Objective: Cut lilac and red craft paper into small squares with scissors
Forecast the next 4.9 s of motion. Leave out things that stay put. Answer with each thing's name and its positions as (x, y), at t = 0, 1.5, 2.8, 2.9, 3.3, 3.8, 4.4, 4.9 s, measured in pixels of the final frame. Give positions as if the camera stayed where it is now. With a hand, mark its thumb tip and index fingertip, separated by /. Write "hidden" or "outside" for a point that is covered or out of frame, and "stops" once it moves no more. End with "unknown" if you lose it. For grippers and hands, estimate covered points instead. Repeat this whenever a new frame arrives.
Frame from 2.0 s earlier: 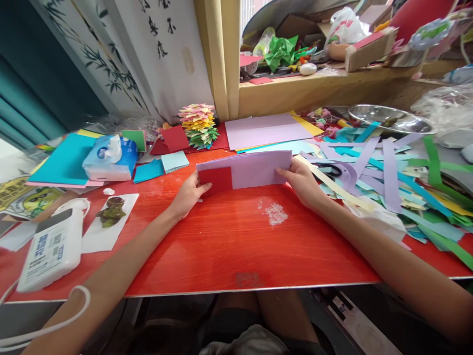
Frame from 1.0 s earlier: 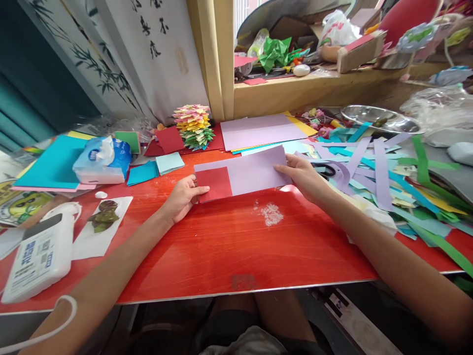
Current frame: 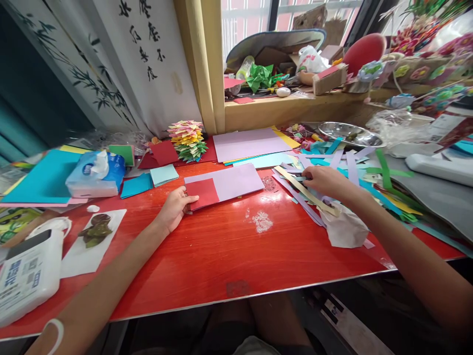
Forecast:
stack of lilac paper strips: (226, 183) (226, 179) (221, 159) (223, 160) (232, 168) (211, 185) (217, 162) (233, 168)
red paper square: (202, 193) (202, 191) (195, 183) (195, 184) (203, 190) (191, 196) (188, 180) (202, 189)
black-handled scissors: (301, 178) (312, 151) (239, 211) stops
left hand: (201, 196)/(199, 188) (202, 194)/(197, 187) (193, 188)/(188, 181) (194, 189)/(190, 181) (201, 194)/(198, 184) (192, 197)/(190, 191) (187, 184)/(181, 177) (198, 193)/(194, 184)
right hand: (304, 182)/(303, 181) (302, 156)/(304, 148) (234, 212)/(230, 218) (233, 212)/(230, 217) (232, 212)/(228, 218) (237, 216)/(230, 232) (234, 217)/(229, 221) (231, 217)/(229, 218)

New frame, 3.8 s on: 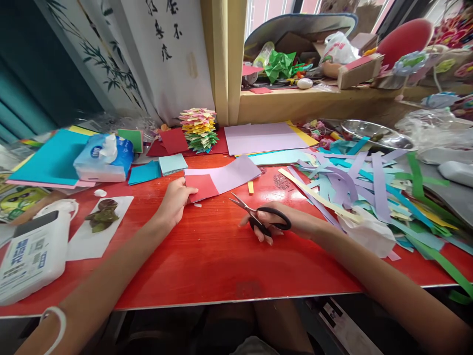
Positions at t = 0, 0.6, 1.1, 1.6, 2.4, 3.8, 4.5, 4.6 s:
stack of lilac paper strips: (223, 177) (234, 152) (253, 160) stops
red paper square: (201, 187) (201, 170) (217, 180) stops
left hand: (203, 189)/(200, 182) (200, 174)/(195, 166) (213, 185)/(209, 175) (213, 186)/(208, 176) (213, 185)/(208, 177) (215, 186)/(207, 186) (214, 185)/(211, 175) (215, 185)/(211, 176)
right hand: (254, 213)/(243, 229) (250, 214)/(242, 218) (248, 214)/(242, 214) (249, 212)/(242, 212) (248, 215)/(239, 210) (249, 209)/(242, 215) stops

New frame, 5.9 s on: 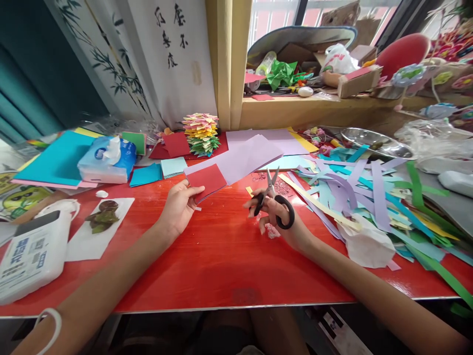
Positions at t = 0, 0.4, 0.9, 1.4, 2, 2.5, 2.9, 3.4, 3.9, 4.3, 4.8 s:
stack of lilac paper strips: (236, 165) (254, 177) (259, 177) (262, 174) (252, 178) (241, 189) (245, 198) (238, 188) (239, 168) (241, 170) (247, 174)
red paper square: (206, 182) (223, 193) (230, 197) (230, 198) (224, 205) (217, 202) (218, 200) (213, 194) (207, 186) (212, 190) (217, 193)
black-handled scissors: (273, 200) (281, 197) (271, 208) (272, 206) (266, 208) (304, 185) (312, 179) (262, 205) (254, 220) (250, 220) (250, 219)
left hand: (207, 186)/(203, 180) (222, 195)/(220, 188) (228, 199)/(225, 191) (229, 199)/(228, 187) (235, 206)/(235, 200) (226, 206)/(227, 202) (225, 207)/(225, 201) (222, 199)/(222, 197) (217, 190)/(218, 188) (221, 193)/(222, 190) (225, 196)/(226, 197)
right hand: (267, 199)/(255, 196) (275, 187)/(271, 188) (260, 199)/(262, 196) (258, 199)/(261, 196) (250, 204)/(255, 200) (286, 184)/(297, 179) (293, 176)/(302, 170) (252, 204)/(247, 208) (241, 221)/(241, 233) (237, 220)/(245, 235) (236, 221)/(241, 229)

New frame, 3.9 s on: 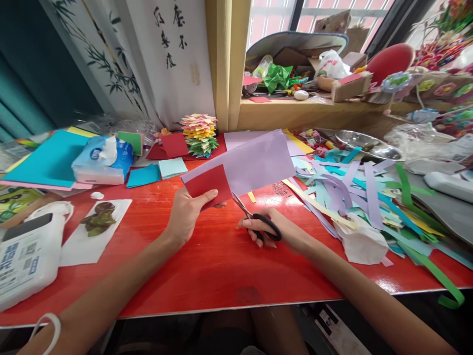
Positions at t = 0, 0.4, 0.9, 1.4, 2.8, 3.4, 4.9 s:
stack of lilac paper strips: (241, 169) (243, 171) (249, 174) (250, 172) (259, 171) (257, 175) (249, 184)
red paper square: (209, 186) (214, 190) (219, 194) (218, 193) (222, 196) (222, 198) (227, 202)
left hand: (220, 190)/(220, 188) (223, 193)/(224, 191) (227, 197)/(228, 198) (227, 197)/(228, 200) (232, 201)/(230, 198) (232, 203)/(232, 205) (237, 207)/(235, 218)
right hand: (244, 222)/(243, 234) (240, 221)/(248, 235) (239, 221)/(243, 230) (239, 219)/(237, 220) (236, 221)/(241, 223) (236, 221)/(244, 225) (240, 215)/(249, 231)

